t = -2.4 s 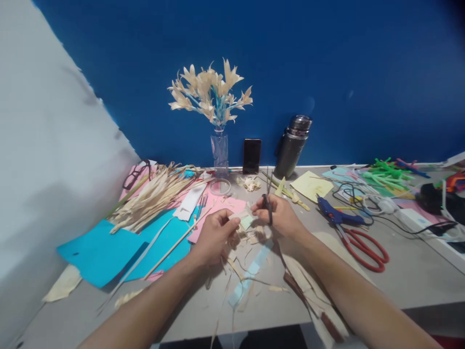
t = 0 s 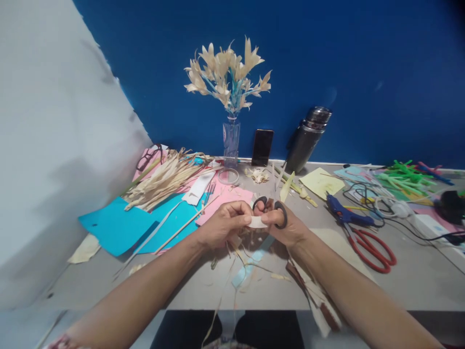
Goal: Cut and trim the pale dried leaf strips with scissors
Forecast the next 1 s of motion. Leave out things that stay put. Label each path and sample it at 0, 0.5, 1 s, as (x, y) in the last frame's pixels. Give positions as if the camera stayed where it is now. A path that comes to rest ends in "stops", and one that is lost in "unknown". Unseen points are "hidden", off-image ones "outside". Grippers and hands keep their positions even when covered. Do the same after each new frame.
short pale dried leaf piece: (256, 222) (255, 214) (254, 212)

